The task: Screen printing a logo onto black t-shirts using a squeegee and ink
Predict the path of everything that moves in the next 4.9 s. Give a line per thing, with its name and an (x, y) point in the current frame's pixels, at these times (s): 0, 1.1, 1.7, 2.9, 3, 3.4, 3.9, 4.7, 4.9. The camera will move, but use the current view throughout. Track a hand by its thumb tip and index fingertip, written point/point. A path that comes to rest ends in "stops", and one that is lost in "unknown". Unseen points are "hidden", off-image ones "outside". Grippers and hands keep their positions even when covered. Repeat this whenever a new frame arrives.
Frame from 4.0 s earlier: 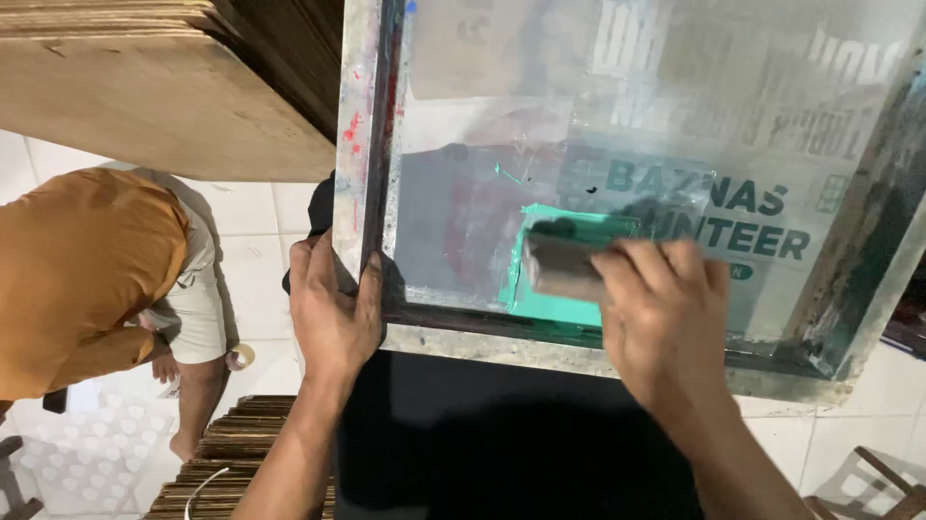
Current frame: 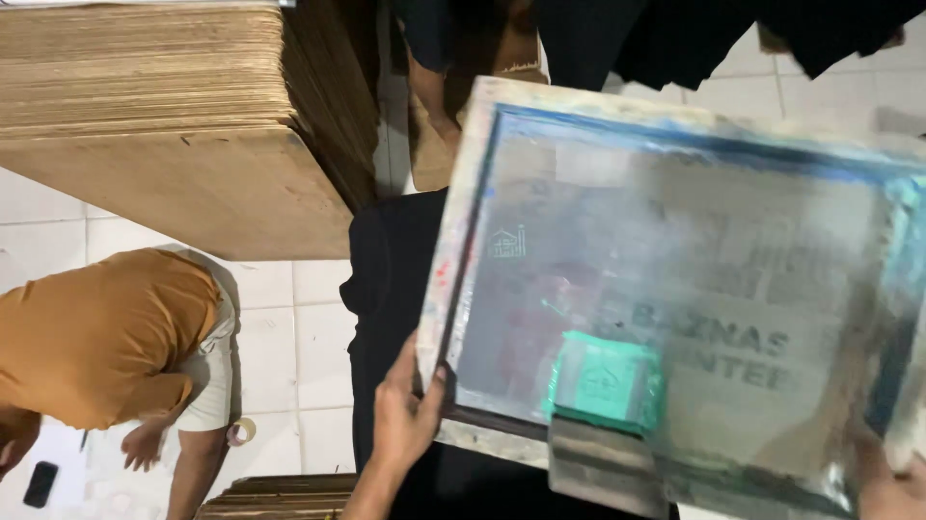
metal screen printing frame: (680, 296) (532, 175) (531, 182) (529, 184) (531, 185) (534, 179) stops
small wooden squeegee: (606, 465) (521, 292) stops
left hand: (438, 370)/(424, 327) (385, 271)/(366, 246) (384, 271)/(363, 251) (383, 276)/(353, 256) (383, 276)/(353, 256) (383, 276)/(355, 256) (385, 269)/(365, 280) (384, 268)/(360, 270) (386, 268)/(368, 274)
right hand: (827, 387)/(834, 436) (707, 275)/(698, 262) (696, 299)/(690, 290) (689, 297)/(683, 287) (690, 297)/(685, 285) (694, 302)/(691, 292) (688, 294)/(689, 278) (675, 285)/(710, 271) (537, 331)/(535, 285)

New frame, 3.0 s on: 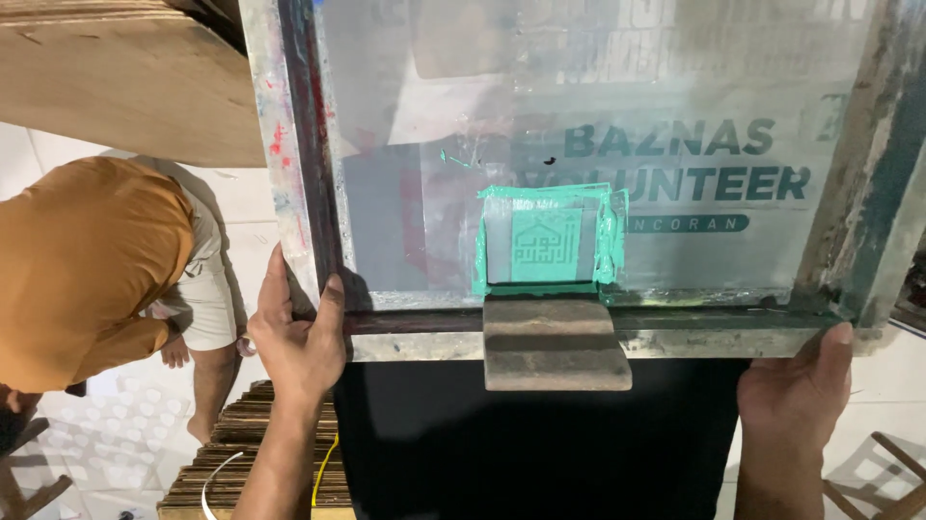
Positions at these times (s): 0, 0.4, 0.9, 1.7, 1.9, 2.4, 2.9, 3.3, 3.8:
metal screen printing frame: (590, 111) (598, 98) (599, 95) (600, 91) (598, 85) (606, 79) (606, 84) (604, 82) (598, 79)
small wooden squeegee: (554, 344) (554, 344) (554, 344) (554, 344) (554, 344) (565, 299) (573, 228) (572, 219) (556, 324)
left hand: (330, 280)/(281, 243) (330, 280)/(285, 242) (333, 266)/(309, 276) (333, 264)/(300, 257) (336, 263)/(312, 265) (344, 265)/(306, 247) (346, 264)/(309, 248) (347, 264)/(310, 247) (336, 259)/(320, 279)
right hand: (838, 326)/(824, 288) (839, 329)/(828, 297) (840, 327)/(838, 284) (848, 354)/outside (575, 382)/(579, 317) (584, 316)/(586, 294) (594, 244)/(584, 221) (602, 256)/(582, 219) (615, 353)/(650, 278)

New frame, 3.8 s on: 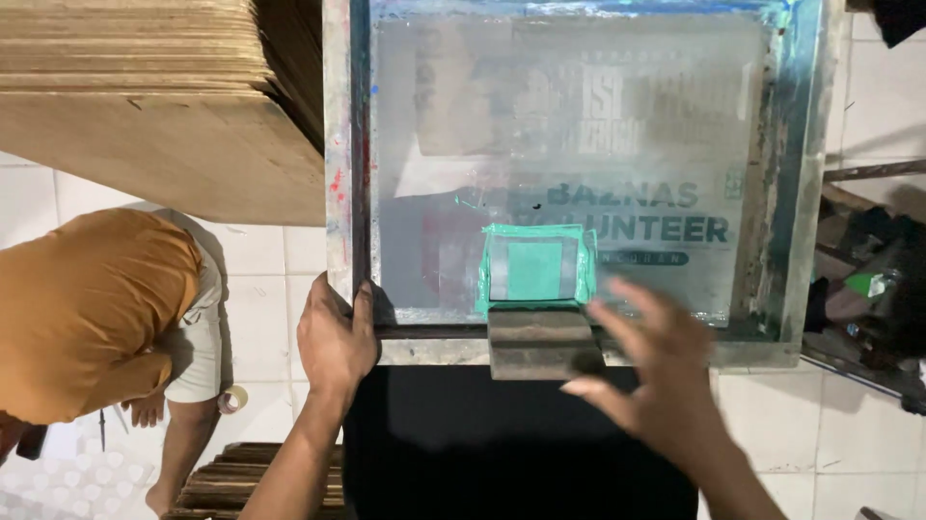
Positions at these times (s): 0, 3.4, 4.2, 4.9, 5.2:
metal screen printing frame: (572, 163) (865, 460) (576, 175) (569, 182) (569, 185)
small wooden squeegee: (544, 344) outside (547, 361) stops
left hand: (365, 289)/(347, 307) outside/(467, 472) (357, 302)/(341, 310) (356, 302)/(344, 297) (355, 303)/(343, 305)
right hand: (591, 368)/(615, 305) outside (813, 268)/(821, 317) (814, 274)/(801, 282) (816, 279)/(805, 297)

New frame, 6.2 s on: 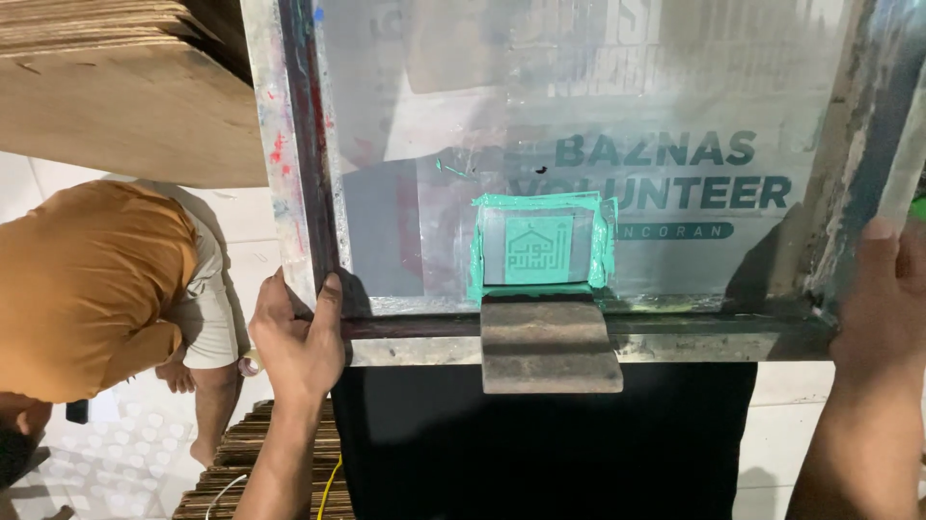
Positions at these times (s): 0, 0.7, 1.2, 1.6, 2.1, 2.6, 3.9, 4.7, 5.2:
small wooden squeegee: (548, 345) (548, 345) (548, 345) (548, 345) (548, 345) (548, 345) (548, 345) (559, 283) (563, 177)
left hand: (326, 279)/(310, 282) (328, 280)/(310, 296) (329, 281)/(314, 288) (327, 282)/(311, 278) (328, 281)/(312, 284) (328, 279)/(310, 289) (328, 268)/(306, 286) (341, 266)/(304, 251) (343, 266)/(304, 251)
right hand: (883, 227)/(866, 244) (884, 228)/(869, 249) (886, 230)/(868, 243) (881, 224)/(865, 271) (882, 223)/(873, 273) (877, 227)/(863, 260) (865, 215)/(854, 257) (579, 304)/(574, 272) (580, 197)/(585, 162)

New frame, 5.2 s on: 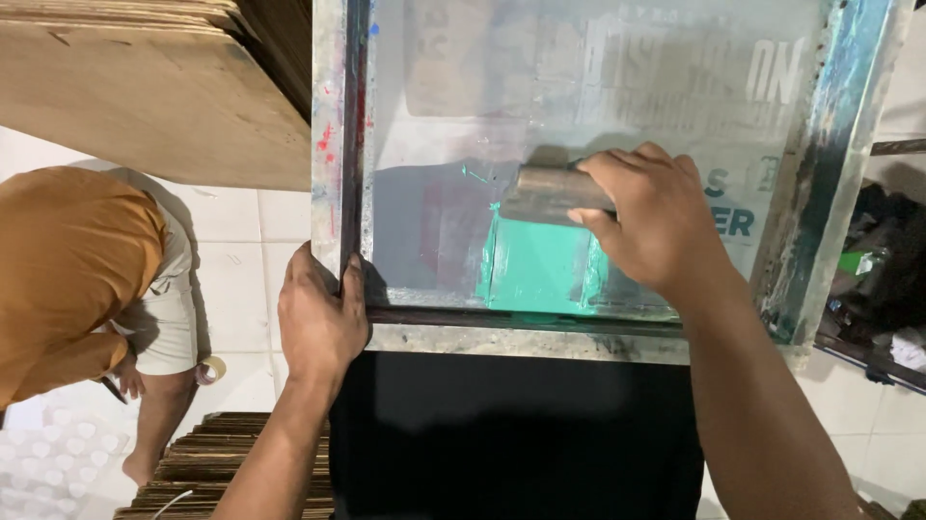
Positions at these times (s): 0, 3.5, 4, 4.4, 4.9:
metal screen printing frame: (593, 144) outside outside outside (597, 153)
small wooden squeegee: (567, 198) hidden hidden outside (553, 358)
left hand: (352, 264)/(313, 247) outside outside outside/(524, 489) (345, 286)/(335, 271)

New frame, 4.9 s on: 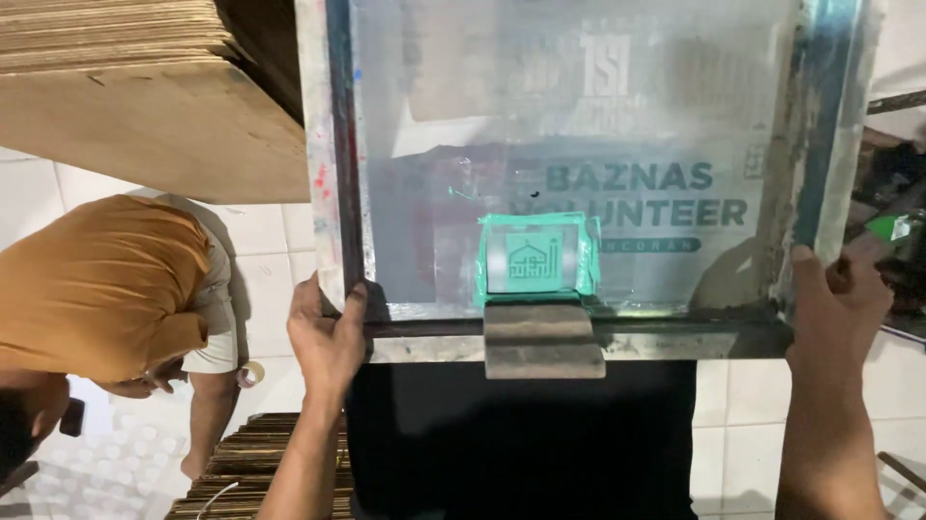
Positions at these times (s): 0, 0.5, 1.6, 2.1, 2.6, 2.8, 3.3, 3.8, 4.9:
small wooden squeegee: (543, 339) (542, 328) (542, 328) (542, 328) (542, 328) (542, 328) (542, 328) (542, 328) (553, 195)
left hand: (354, 288)/(345, 274) (355, 276)/(345, 266) (357, 276)/(344, 262) (358, 278)/(341, 260) (355, 276)/(341, 256) (356, 276)/(341, 257) (355, 273)/(342, 259) (355, 271)/(342, 265) (359, 268)/(342, 248)
right hand: (799, 249)/(807, 269) (796, 239)/(811, 232) (817, 251)/(832, 287) (834, 252)/(827, 263) (827, 253)/(827, 283) (828, 253)/(821, 279) (820, 246)/(825, 280) (758, 259)/(837, 226) (571, 210)/(574, 178)

